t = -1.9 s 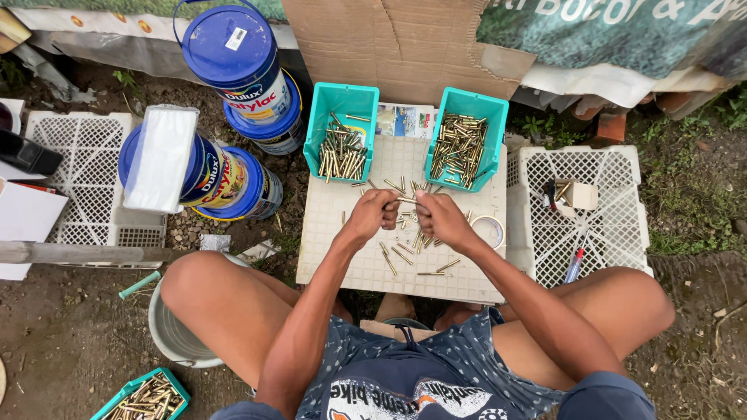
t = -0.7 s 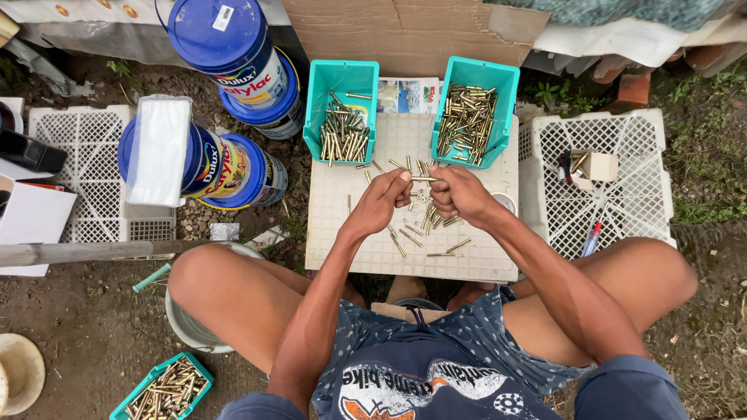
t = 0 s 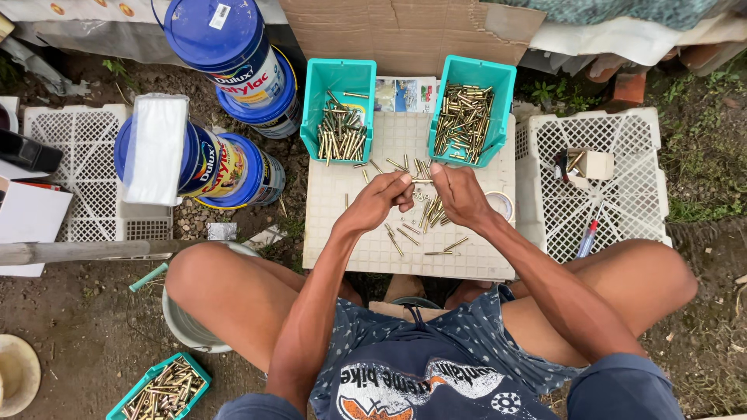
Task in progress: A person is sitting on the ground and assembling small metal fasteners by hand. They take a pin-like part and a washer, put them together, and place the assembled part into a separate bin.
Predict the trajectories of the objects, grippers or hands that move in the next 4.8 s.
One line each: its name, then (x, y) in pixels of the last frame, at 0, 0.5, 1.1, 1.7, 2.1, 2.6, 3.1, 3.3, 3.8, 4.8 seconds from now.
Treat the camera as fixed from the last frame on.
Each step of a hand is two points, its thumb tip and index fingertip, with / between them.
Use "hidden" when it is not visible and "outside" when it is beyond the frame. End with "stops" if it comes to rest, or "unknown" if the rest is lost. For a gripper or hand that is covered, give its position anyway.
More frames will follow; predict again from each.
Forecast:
brass anchor bolt: (421, 181) (421, 177) (380, 161) hidden hidden hidden hidden hidden hidden hidden
left hand: (409, 177)/(408, 195) (407, 175)/(411, 196) (365, 168)/(378, 176) (317, 162)/(335, 174) (387, 204)/(380, 200) (389, 210)/(382, 202) (398, 200)/(396, 198) (410, 199)/(407, 194) (400, 205)/(394, 201) (386, 186)/(387, 188)
right hand: (436, 165)/(444, 193) (432, 160)/(444, 195) (434, 163)/(434, 176) (427, 198)/(432, 202) (436, 208)/(438, 206) (418, 207)/(414, 202) (414, 197)/(411, 186) (409, 195)/(409, 186) (425, 194)/(425, 183) (433, 172)/(425, 165)

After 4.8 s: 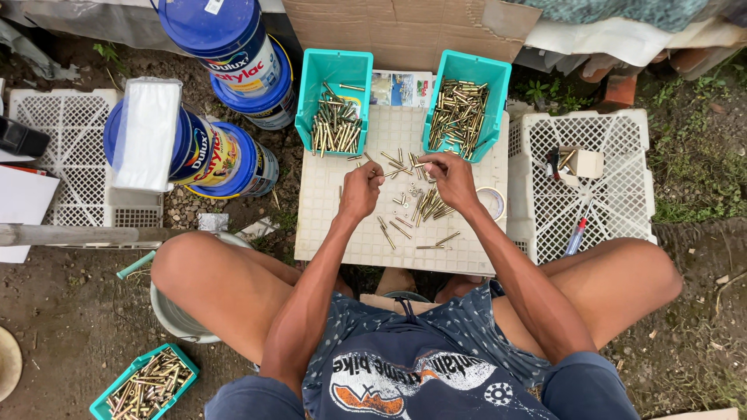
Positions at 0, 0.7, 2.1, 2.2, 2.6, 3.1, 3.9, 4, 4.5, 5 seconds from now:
brass anchor bolt: (389, 175) (386, 175) (386, 171) (386, 173) (380, 175) (368, 170) (377, 170) (377, 169) (378, 173) (370, 180)
brass sleeve tube: (419, 165) (399, 170) (391, 166) (392, 170) hidden hidden hidden hidden hidden hidden
right hand: (427, 165)/(419, 158) (391, 185)/(390, 165) (387, 181)/(383, 164) (386, 180)/(385, 169) (395, 183)/(394, 161) (415, 196)/(415, 192) (388, 169)/(388, 163) (388, 168)/(388, 160) (388, 178)/(385, 167) (404, 196)/(401, 196)

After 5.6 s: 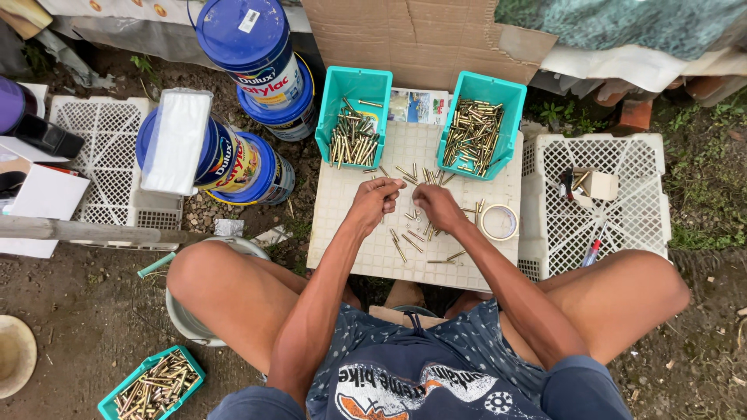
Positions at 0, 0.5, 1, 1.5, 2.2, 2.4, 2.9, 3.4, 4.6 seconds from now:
brass anchor bolt: (390, 187) (397, 184) (401, 184) (411, 187) (427, 189) stops
left hand: (402, 182)/(402, 185) (405, 183)/(403, 187) (404, 183)/(402, 188) (406, 182)/(410, 183) (412, 179)/(407, 198) (417, 186)/(411, 205) (413, 180)/(408, 202) stops
right hand: (413, 202)/(414, 198) (407, 184)/(405, 175) (410, 186)/(407, 183) (414, 191)/(420, 189) (430, 193)/(446, 181) (434, 173)/(450, 194) (440, 168)/(437, 204) (424, 200)/(439, 195) (428, 197)/(439, 198)

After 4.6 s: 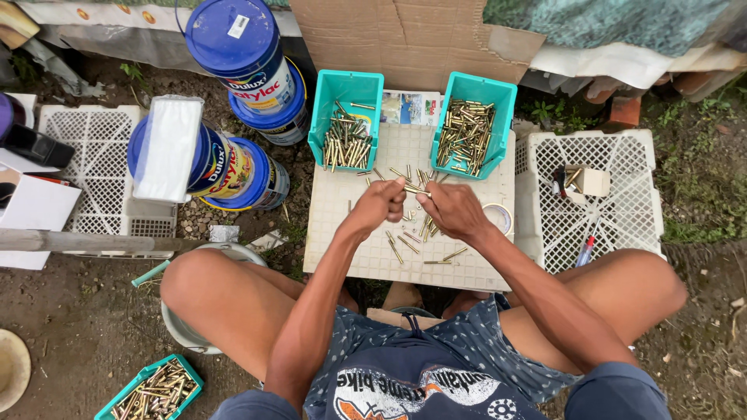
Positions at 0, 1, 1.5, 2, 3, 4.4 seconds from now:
brass anchor bolt: (417, 190) (418, 187) (417, 185) (378, 182) hidden hidden
brass anchor bolt: (407, 244) (407, 244) (407, 244) (407, 244) (407, 244) (386, 208)
left hand: (402, 178)/(397, 199) (406, 188)/(414, 189) (407, 186)/(410, 184) (383, 183)/(380, 180) (399, 225)/(401, 214) (396, 213)/(394, 206)
right hand: (419, 198)/(431, 199) (430, 173)/(433, 202) (427, 171)/(437, 192) (428, 174)/(430, 179) (432, 228)/(431, 227) (409, 249)/(416, 244)

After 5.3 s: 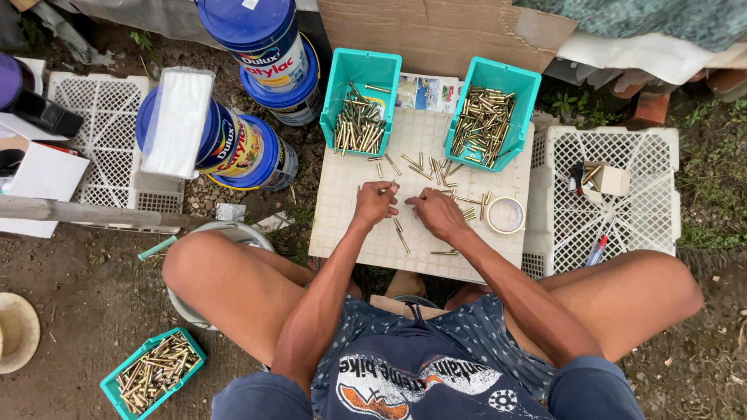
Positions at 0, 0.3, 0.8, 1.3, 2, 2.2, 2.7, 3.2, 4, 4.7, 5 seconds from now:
brass anchor bolt: (389, 188) (387, 184) (393, 182) (396, 189) (407, 192) (409, 192) (403, 185) (410, 184) (407, 185) (401, 182) (399, 184)
left hand: (395, 189)/(397, 188) (389, 192)/(388, 189) (391, 191)/(391, 186) (388, 188)/(391, 184) (411, 188)/(413, 184) (412, 194)/(414, 190) (399, 189)/(400, 187) (402, 189)/(403, 187) (412, 181)/(414, 188) (404, 178)/(409, 183) (403, 179)/(406, 184)
right hand: (417, 210)/(411, 205) (397, 234)/(394, 226) (406, 233)/(401, 226) (408, 221)/(404, 210) (415, 195)/(415, 175) (417, 186)/(418, 171) (425, 204)/(422, 203) (426, 181)/(424, 178) (413, 186)/(414, 180) (424, 210)/(427, 206) (423, 204)/(426, 203)

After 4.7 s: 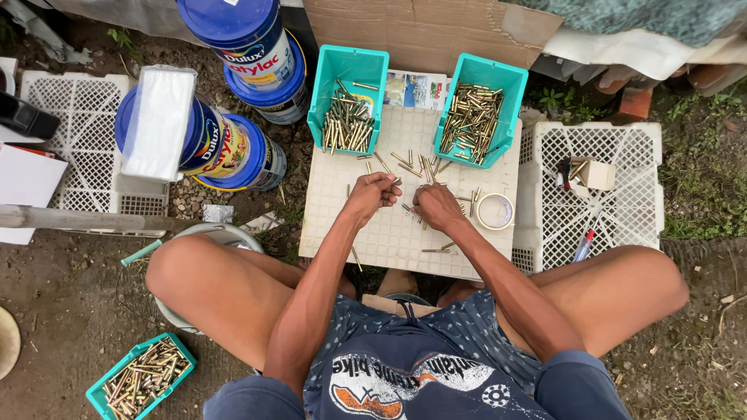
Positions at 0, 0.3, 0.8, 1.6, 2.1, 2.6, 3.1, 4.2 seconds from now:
right hand: (415, 209)/(417, 205) (413, 203)/(416, 201) (404, 184)/(405, 176) (403, 181)/(402, 174) (410, 173)/(407, 171) (414, 170)/(410, 166) (404, 179)/(401, 172) (403, 196)/(402, 191)

